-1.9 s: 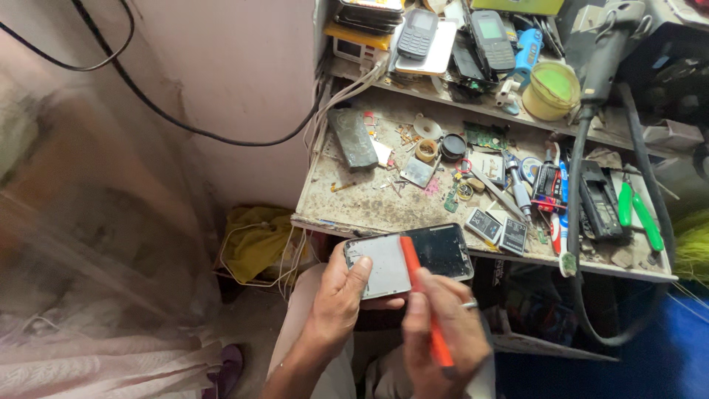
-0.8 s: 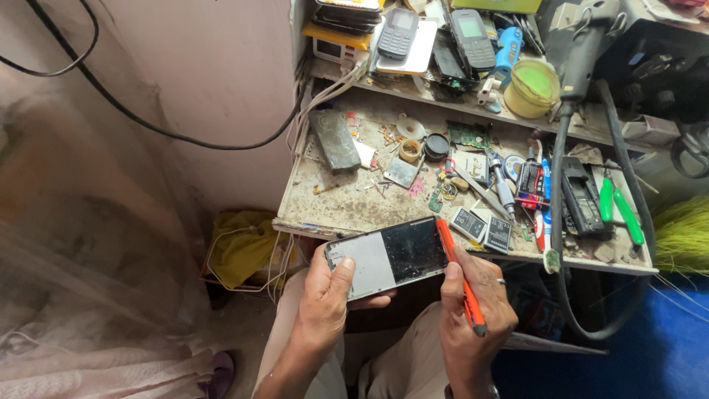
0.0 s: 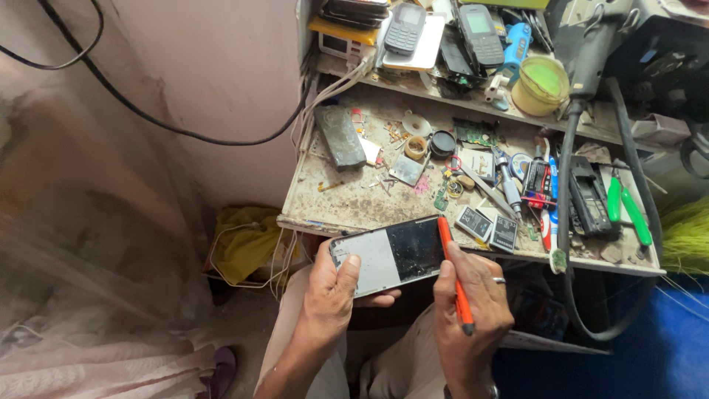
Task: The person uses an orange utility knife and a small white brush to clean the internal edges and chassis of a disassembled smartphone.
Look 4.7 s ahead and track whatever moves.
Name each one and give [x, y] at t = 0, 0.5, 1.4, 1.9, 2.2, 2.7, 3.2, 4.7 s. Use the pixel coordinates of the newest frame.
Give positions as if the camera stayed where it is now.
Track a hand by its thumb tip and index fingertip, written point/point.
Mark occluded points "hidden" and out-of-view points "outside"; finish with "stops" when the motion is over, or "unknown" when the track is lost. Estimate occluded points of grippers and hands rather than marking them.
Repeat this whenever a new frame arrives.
orange utility knife: [455, 274] [462, 276] [463, 278] [462, 280] [458, 280] [415, 291] [435, 284] [367, 298]
right hand: [451, 266]/[456, 248] [447, 265]/[453, 246] [455, 269]/[462, 252] [457, 267]/[463, 251] [453, 269]/[459, 250] [415, 276]/[419, 256] [429, 274]/[434, 256] [361, 287]/[364, 268]

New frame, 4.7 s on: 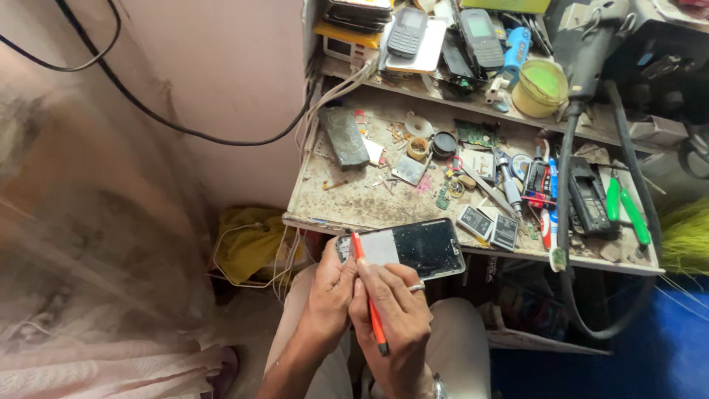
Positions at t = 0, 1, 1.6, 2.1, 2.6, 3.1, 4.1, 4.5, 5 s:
orange utility knife: [370, 293] [381, 291] [429, 281] [370, 295] [364, 291] [440, 276] [382, 285] [406, 284] [430, 281]
right hand: [364, 281]/[367, 263] [373, 277]/[375, 261] [422, 268]/[424, 251] [362, 285]/[364, 266] [365, 283]/[367, 260] [431, 262]/[433, 244] [372, 282]/[373, 262] [400, 273]/[402, 257] [430, 270]/[437, 252]

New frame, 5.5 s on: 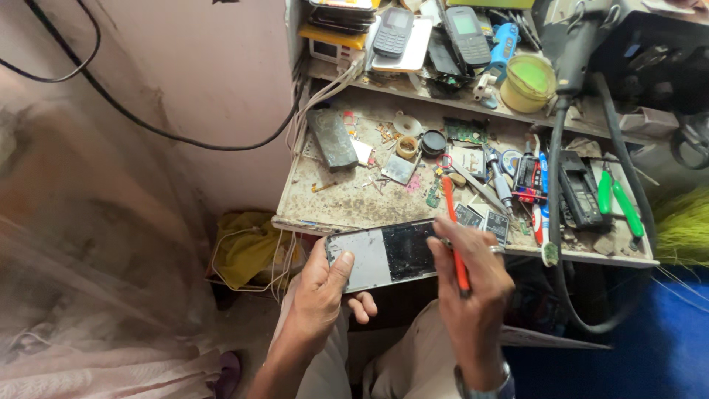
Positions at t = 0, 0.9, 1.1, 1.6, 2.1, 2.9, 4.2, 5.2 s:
disassembled smartphone: [387, 256] [385, 269] [340, 301] [356, 334] [350, 328] [370, 323] [378, 325] [373, 317]
orange utility knife: [456, 236] [508, 238] [570, 263] [489, 181] [474, 202] stops
white and blue toothbrush: [545, 209] [545, 209] [545, 209] [545, 209] [545, 209] [545, 209] [510, 384] [398, 323]
left hand: [348, 252]/[357, 239] [337, 268]/[348, 252] [286, 302]/[299, 278] [333, 325]/[327, 311] [335, 322]/[329, 305] [341, 296]/[383, 294] [349, 296]/[398, 288] [340, 308]/[373, 274]
right hand: [432, 243]/[439, 222] [485, 238]/[497, 225] [545, 256]/[551, 243] [474, 193]/[494, 195] [419, 333]/[423, 313] [513, 302]/[522, 294] [541, 366]/[543, 343] [392, 324]/[398, 298]

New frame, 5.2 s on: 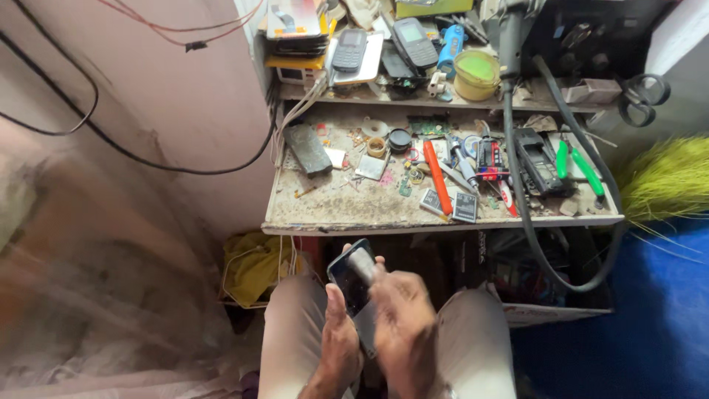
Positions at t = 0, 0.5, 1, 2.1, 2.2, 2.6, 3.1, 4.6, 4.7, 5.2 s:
disassembled smartphone: [361, 294] [366, 294] [352, 277] [357, 285] [347, 281] [348, 279] [337, 278] [302, 268] stops
white and blue toothbrush: [388, 299] [400, 284] [370, 327] [392, 273] [394, 301] [387, 304] [384, 294] [397, 319] [375, 355] [415, 291]
left hand: [329, 288]/[358, 258] [337, 284]/[365, 267] [316, 270]/[355, 241] [317, 279]/[356, 252] [303, 277]/[349, 244] [300, 270]/[355, 239] [292, 271]/[347, 240] [246, 257]/[299, 217] [245, 257]/[297, 216] [242, 252]/[297, 213]
right hand: [371, 292]/[374, 269] [383, 283]/[383, 262] [370, 321]/[367, 301] [386, 273]/[387, 251] [389, 292]/[387, 272] [377, 290]/[374, 271] [372, 297]/[366, 275] [367, 321]/[364, 306] [367, 318]/[365, 308] [387, 297]/[387, 286]

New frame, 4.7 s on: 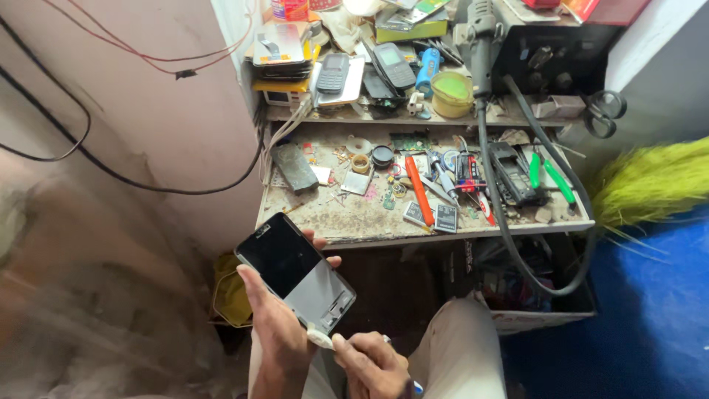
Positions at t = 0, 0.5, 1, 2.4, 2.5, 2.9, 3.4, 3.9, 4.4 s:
disassembled smartphone: [296, 275] [291, 273] [294, 271] [310, 280] [314, 288] [325, 301] [345, 326] [344, 323] [357, 303]
white and blue toothbrush: [363, 359] [400, 295] [378, 319] [335, 305] [358, 277] [389, 246] [404, 251] [405, 258] [414, 312]
left hand: [235, 267]/[286, 227] [232, 263]/[285, 224] [233, 254]/[294, 226] [263, 285]/[323, 250] [265, 284]/[322, 252] [270, 277]/[341, 258] [298, 287]/[364, 282] [318, 302]/[349, 278] [381, 329]/[358, 284]
right hand: [355, 323]/[353, 313] [374, 303]/[374, 292] [373, 317]/[364, 305] [331, 287]/[320, 261] [338, 280]/[330, 253] [383, 252]/[376, 234] [390, 257]/[377, 241] [398, 264]/[389, 249] [395, 309]/[383, 300]

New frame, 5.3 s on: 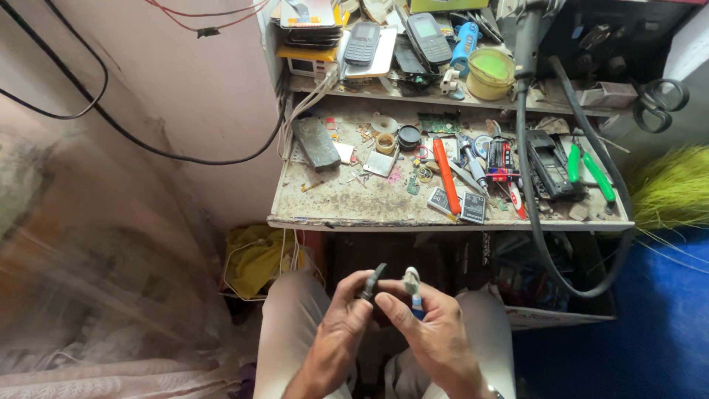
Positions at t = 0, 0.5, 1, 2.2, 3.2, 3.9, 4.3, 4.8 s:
disassembled smartphone: [371, 288] [361, 333] [361, 338] [366, 328] [354, 300] [349, 295] [350, 289] [327, 264]
white and blue toothbrush: [415, 297] [426, 284] [424, 269] [448, 255] [373, 307] [379, 301] [362, 311] [365, 343]
left hand: [366, 301]/[374, 270] [327, 285]/[372, 279] [328, 287]/[379, 293] [332, 279]/[386, 292] [317, 279]/[349, 252] [304, 276]/[341, 250] [314, 275]/[346, 248] [282, 249]/[333, 227]
right hand: [388, 300]/[382, 286] [398, 284]/[390, 273] [416, 281]/[415, 253] [445, 275]/[441, 239] [380, 312]/[377, 284] [383, 319]/[381, 295] [372, 314]/[374, 289] [368, 333]/[367, 311]

